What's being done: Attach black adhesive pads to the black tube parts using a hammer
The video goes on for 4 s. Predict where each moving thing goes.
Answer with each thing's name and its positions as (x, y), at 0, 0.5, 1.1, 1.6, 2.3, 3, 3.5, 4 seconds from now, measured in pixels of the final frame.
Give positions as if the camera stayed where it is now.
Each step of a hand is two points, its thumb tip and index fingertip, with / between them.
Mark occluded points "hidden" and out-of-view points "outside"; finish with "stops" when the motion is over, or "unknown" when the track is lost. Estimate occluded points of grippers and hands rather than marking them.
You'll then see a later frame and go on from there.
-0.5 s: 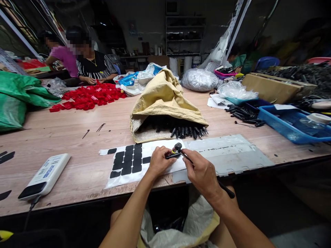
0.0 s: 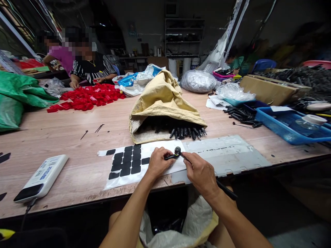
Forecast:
small hammer with yellow-tipped head and black handle: (204, 174) (208, 164) stops
black tube part: (171, 157) (173, 157) (173, 158) (171, 155) (174, 204) hidden hidden hidden
black tube part: hidden hidden hidden hidden hidden (170, 130) (170, 135) (171, 155)
left hand: (174, 159)/(173, 156) (173, 156)/(175, 157) (172, 155)/(174, 159) (170, 151)/(171, 161) (174, 209)/(176, 208) (173, 131)/(172, 130) (170, 137)/(170, 135) (173, 157)/(172, 153)
right hand: (189, 159)/(183, 152) (193, 155)/(188, 149) (178, 159)/(177, 159) (189, 152)/(187, 147) (190, 150)/(190, 149) stops

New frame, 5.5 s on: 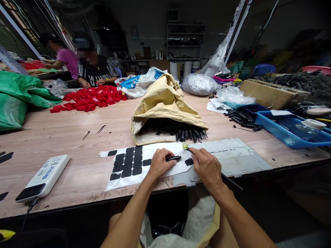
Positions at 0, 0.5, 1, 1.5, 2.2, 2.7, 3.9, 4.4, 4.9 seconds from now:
small hammer with yellow-tipped head and black handle: (212, 167) (211, 167) (212, 168) (211, 167) (211, 168) (211, 168) (210, 170) (203, 171) (206, 172)
black tube part: (173, 158) (176, 158) (176, 161) (174, 158) (184, 214) hidden hidden hidden hidden
left hand: (174, 161)/(174, 158) (174, 158)/(176, 158) (174, 158)/(175, 162) (175, 157)/(176, 159) (186, 202)/(190, 199) (164, 130)/(164, 128) (174, 159)/(175, 155) stops
right hand: (195, 156)/(190, 149) (182, 161)/(178, 155) (180, 163)/(180, 163) (190, 152)/(191, 153) (191, 152)/(191, 154) (191, 152)/(191, 153) (191, 154)/(189, 151) (185, 158)/(180, 150) (189, 157)/(184, 150)

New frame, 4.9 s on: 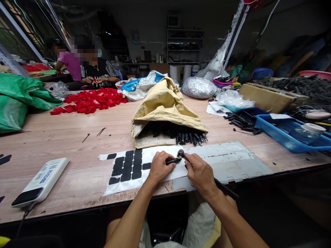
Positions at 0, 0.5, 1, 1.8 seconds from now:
small hammer with yellow-tipped head and black handle: (207, 176) (215, 172) stops
left hand: (174, 164)/(175, 160) (173, 163)/(176, 159) (171, 163)/(174, 161) (171, 154)/(171, 167)
right hand: (190, 160)/(184, 153) (185, 162)/(185, 156) (179, 162)/(181, 165) (194, 156)/(194, 156)

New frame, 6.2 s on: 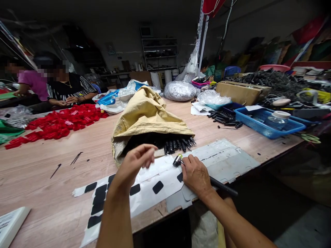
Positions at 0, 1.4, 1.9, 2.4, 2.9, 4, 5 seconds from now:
small hammer with yellow-tipped head and black handle: (205, 177) (205, 187) (197, 203) (202, 198) (209, 184) (207, 181) (209, 178)
left hand: (148, 146)/(147, 144) (167, 183)/(168, 179) (167, 184)/(168, 181) (167, 184)/(167, 180) (167, 180)/(168, 179) (162, 174)/(165, 179) (155, 241)/(160, 233)
right hand: (183, 164)/(184, 165) (189, 175)/(188, 170) (182, 190)/(171, 179) (186, 186)/(178, 174) (189, 171)/(184, 166) (177, 169)/(179, 164) (189, 161)/(190, 161)

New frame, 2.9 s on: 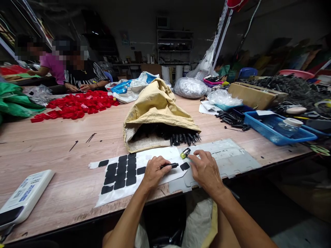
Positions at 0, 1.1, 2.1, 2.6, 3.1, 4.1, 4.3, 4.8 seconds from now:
small hammer with yellow-tipped head and black handle: (209, 175) (208, 172) (210, 171) (210, 171) (210, 171) (207, 166) (205, 171) (201, 178)
left hand: (171, 167)/(172, 167) (167, 161)/(169, 166) (154, 216)/(158, 211) (166, 151)/(164, 152) (150, 138)/(147, 138) (170, 165)/(169, 162) stops
right hand: (192, 162)/(187, 157) (181, 158)/(183, 154) (193, 154)/(194, 154) (193, 154)/(194, 155) (193, 154)/(193, 155) (195, 153)/(194, 152) (191, 158)/(188, 154) (182, 165)/(177, 159)

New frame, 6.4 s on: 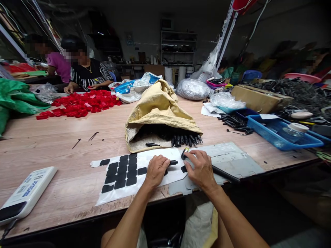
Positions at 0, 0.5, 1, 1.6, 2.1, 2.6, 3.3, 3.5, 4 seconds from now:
black tube part: (171, 163) (173, 165) (174, 164) (171, 163) (186, 228) hidden hidden hidden hidden
black tube part: (152, 145) (152, 145) (152, 145) (152, 145) (152, 145) (152, 145) (163, 141) (172, 162) (172, 165)
left hand: (169, 159)/(169, 167) (170, 163)/(172, 164) (170, 160)/(171, 165) (169, 158)/(169, 170) (185, 222)/(183, 226) (180, 193)/(177, 196) (169, 142)/(167, 141) (174, 163)/(175, 161) (173, 167)/(173, 163)
right hand: (186, 161)/(184, 154) (175, 168)/(179, 168) (179, 168)/(179, 163) (193, 158)/(194, 157) stops

